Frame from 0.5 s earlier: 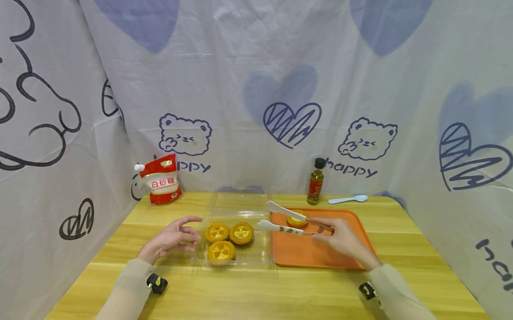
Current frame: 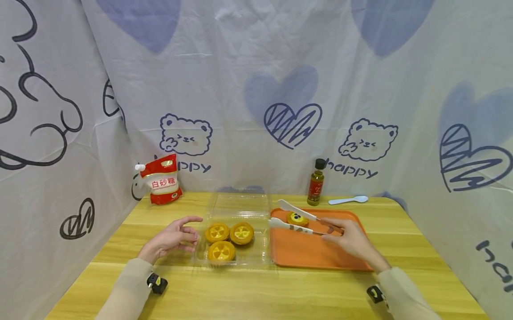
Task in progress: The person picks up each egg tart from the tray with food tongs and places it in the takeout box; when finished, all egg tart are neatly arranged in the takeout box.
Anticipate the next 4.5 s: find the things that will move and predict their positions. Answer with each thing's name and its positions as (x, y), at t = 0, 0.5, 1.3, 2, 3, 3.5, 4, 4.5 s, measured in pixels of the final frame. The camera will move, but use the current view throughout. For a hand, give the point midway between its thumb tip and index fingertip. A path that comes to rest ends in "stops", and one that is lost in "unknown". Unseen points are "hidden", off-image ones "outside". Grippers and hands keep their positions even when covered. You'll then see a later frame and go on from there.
white-tipped metal food tongs: (309, 224) (317, 224) (325, 225) (323, 225) (321, 223) (316, 223) (307, 225) (297, 228)
blueberry egg tart: (297, 219) (297, 219) (297, 219) (297, 218) (292, 214) (284, 215) (274, 219) (263, 225)
right hand: (315, 224) (322, 224) (330, 225) (328, 225) (326, 224) (323, 224) (314, 225) (304, 226)

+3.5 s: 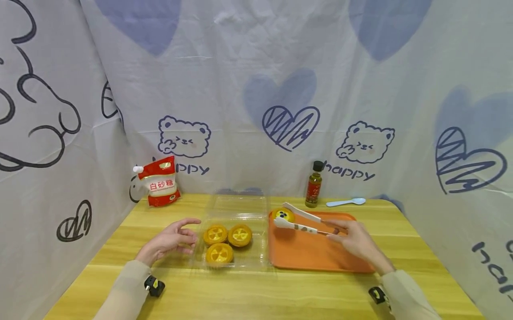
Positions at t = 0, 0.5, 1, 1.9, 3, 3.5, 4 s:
white-tipped metal food tongs: (314, 225) (305, 227) (295, 230) (285, 237) stops
blueberry egg tart: (282, 217) (272, 221) (261, 227) (253, 246) (251, 254) stops
right hand: (321, 225) (312, 226) (303, 228) (293, 232) stops

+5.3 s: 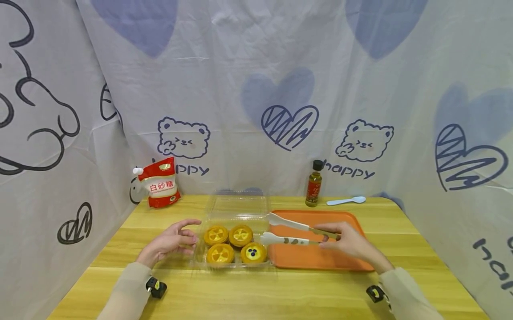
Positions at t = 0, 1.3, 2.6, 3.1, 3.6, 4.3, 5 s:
white-tipped metal food tongs: (303, 235) (337, 236) (370, 229) (381, 232) (385, 234) (385, 238) (386, 238)
right hand: (310, 232) (344, 239) (374, 236) (380, 237) (384, 239) (379, 243) (382, 245)

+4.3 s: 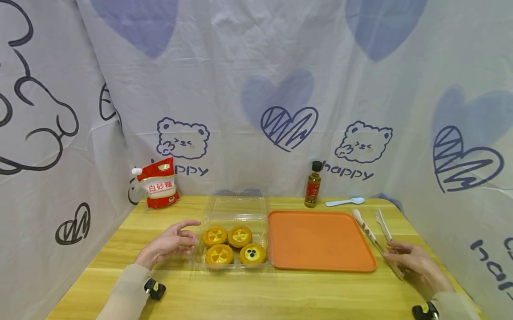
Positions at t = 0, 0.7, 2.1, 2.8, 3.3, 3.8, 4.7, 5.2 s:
clear plastic takeout box: (234, 236) (234, 236) (234, 236) (234, 236) (234, 236) (235, 233) (235, 223) (234, 225)
left hand: (200, 228) (200, 227) (202, 215) (207, 210) (208, 209) (208, 206) (202, 197) (200, 197)
right hand: (378, 243) (380, 246) (309, 232) (272, 224) (264, 213) (266, 208) (267, 201) (269, 202)

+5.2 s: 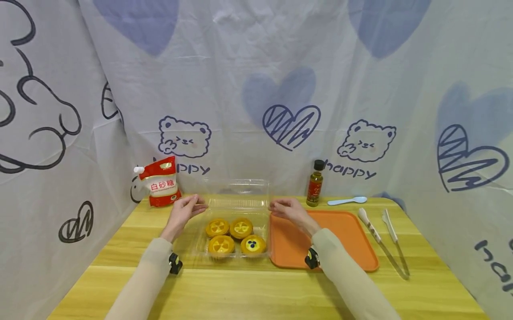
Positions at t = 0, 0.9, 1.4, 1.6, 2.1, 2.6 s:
left hand: (202, 196) (203, 208) (202, 217) (202, 221) (199, 228) (199, 231)
right hand: (270, 201) (269, 209) (269, 215) (270, 218) (270, 228) (268, 233)

